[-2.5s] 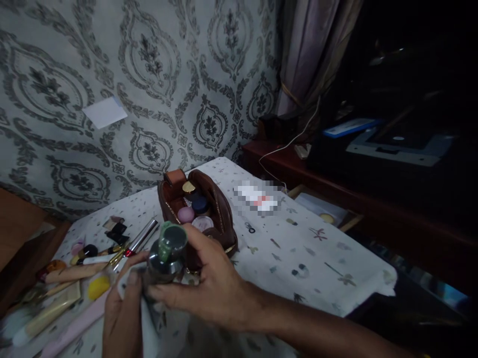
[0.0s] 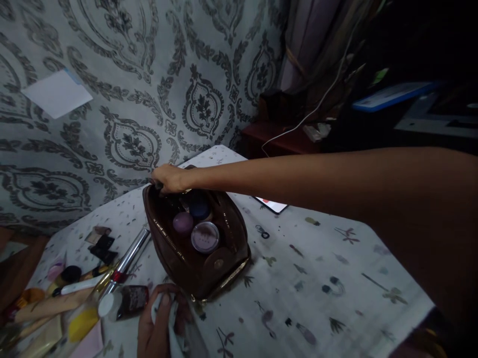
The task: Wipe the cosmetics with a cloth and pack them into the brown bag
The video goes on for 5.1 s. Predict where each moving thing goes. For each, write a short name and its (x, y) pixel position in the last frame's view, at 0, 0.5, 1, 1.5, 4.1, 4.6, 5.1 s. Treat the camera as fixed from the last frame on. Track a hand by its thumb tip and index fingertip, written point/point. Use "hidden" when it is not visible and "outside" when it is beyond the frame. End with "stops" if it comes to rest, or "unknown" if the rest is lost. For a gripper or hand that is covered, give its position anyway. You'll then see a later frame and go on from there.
white cloth: (170, 320) (169, 326) (168, 324) (163, 330) (157, 180) stops
left hand: (171, 289)/(175, 293) (171, 292)/(178, 293) (170, 293)/(180, 293) (162, 295)/(167, 295) (166, 186)/(168, 176) (164, 185)/(166, 177) (163, 185)/(164, 180)

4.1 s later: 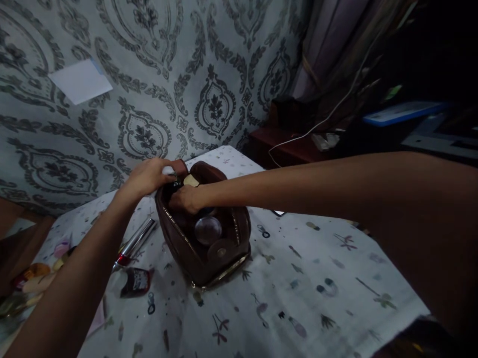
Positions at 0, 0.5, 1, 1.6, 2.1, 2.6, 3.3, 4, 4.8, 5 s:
white cloth: (167, 171) (167, 171) (166, 169) (166, 169) (167, 169) (166, 169) (166, 167) (168, 167) (158, 166) (145, 165)
left hand: (176, 177)/(178, 169) (174, 176)/(176, 169) (174, 176)/(173, 172) (176, 176)/(176, 168) (176, 175)/(176, 168) (175, 175)/(176, 169) (171, 173)/(171, 166) (172, 174)/(179, 165) (167, 170)/(168, 168) (155, 166)/(156, 165)

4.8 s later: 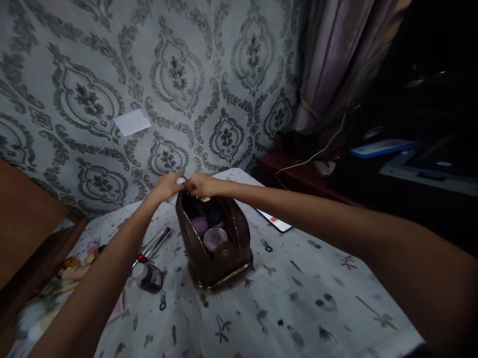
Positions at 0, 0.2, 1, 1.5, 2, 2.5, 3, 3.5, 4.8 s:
white cloth: (180, 182) (171, 180) (131, 335) (90, 301) (112, 285) (105, 274) (98, 263) (91, 253) outside
beige foundation bottle with black cap: hidden hidden (120, 234) (120, 234) (120, 234) (123, 232) (131, 228) (102, 231) (120, 329)
left hand: (187, 185)/(187, 184) (179, 181)/(179, 181) (131, 314)/(150, 301) (80, 277)/(90, 266) (108, 265)/(112, 264) (128, 234)/(121, 230) (134, 228)/(130, 224) (101, 230)/(95, 219) (83, 317)/(107, 316)
right hand: (197, 195)/(193, 195) (192, 191)/(191, 195) (121, 350)/(121, 343) (109, 329)/(112, 331) (114, 352)/(126, 357) (108, 357)/outside (115, 350)/outside (123, 335)/(130, 347) outside/(123, 326)

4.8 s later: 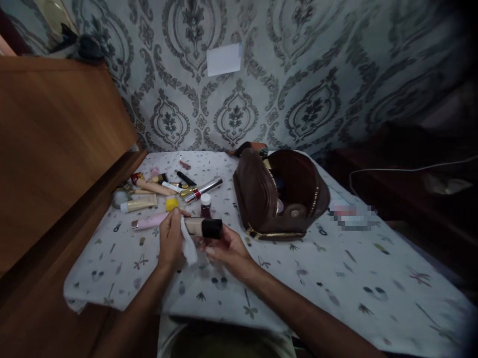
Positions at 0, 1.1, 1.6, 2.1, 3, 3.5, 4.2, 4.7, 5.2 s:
white cloth: (187, 242) hidden (206, 251) (204, 248) (198, 240) (212, 254) (210, 257) (213, 255) (208, 248)
beige foundation bottle with black cap: (202, 228) (218, 238) (218, 234) (217, 231) (222, 239) (222, 248) (222, 247) (217, 238) (219, 242)
right hand: (205, 250)/(202, 227) (216, 250)/(215, 245) (214, 240)/(209, 241) (215, 236)/(212, 241) (222, 228)/(212, 238) (222, 232)/(211, 247) (226, 226)/(212, 252) (212, 244)/(212, 236) (227, 232)/(210, 237)

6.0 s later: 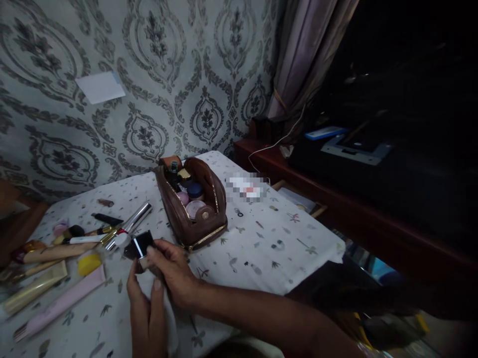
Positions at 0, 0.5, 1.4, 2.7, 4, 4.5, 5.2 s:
white cloth: (155, 296) (141, 295) (151, 271) (156, 166) (146, 175) stops
beige foundation bottle with black cap: (146, 258) (144, 259) (157, 237) (183, 140) (170, 173) (169, 171) (172, 179)
left hand: (154, 275)/(137, 256) (148, 278)/(140, 266) (154, 245)/(146, 234) (174, 156)/(167, 138) (160, 163)/(182, 161) (161, 163)/(182, 160) (169, 157)/(175, 155)
right hand: (147, 249)/(143, 252) (137, 261)/(140, 250) (147, 243)/(159, 213) (180, 130)/(189, 126) (178, 183)/(173, 185) (181, 177)/(168, 170) (192, 163)/(185, 165)

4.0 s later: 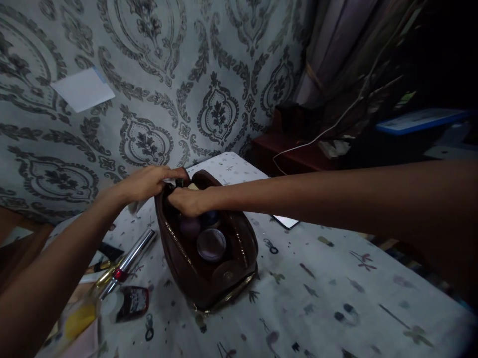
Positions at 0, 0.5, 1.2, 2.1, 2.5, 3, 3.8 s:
white cloth: (138, 204) (137, 203) (141, 201) (144, 208) (146, 203) (127, 213) outside
left hand: (156, 185)/(186, 177) (158, 185)/(186, 176) (167, 177)/(175, 171) (158, 191)/(166, 186) (157, 189)/(166, 180) (137, 198)/(142, 185) outside/(183, 329)
right hand: (181, 209)/(176, 213) (185, 201)/(168, 192) (199, 184)/(189, 186) (203, 244)/(202, 242) (206, 243)/(205, 241) (194, 213)/(183, 221) outside

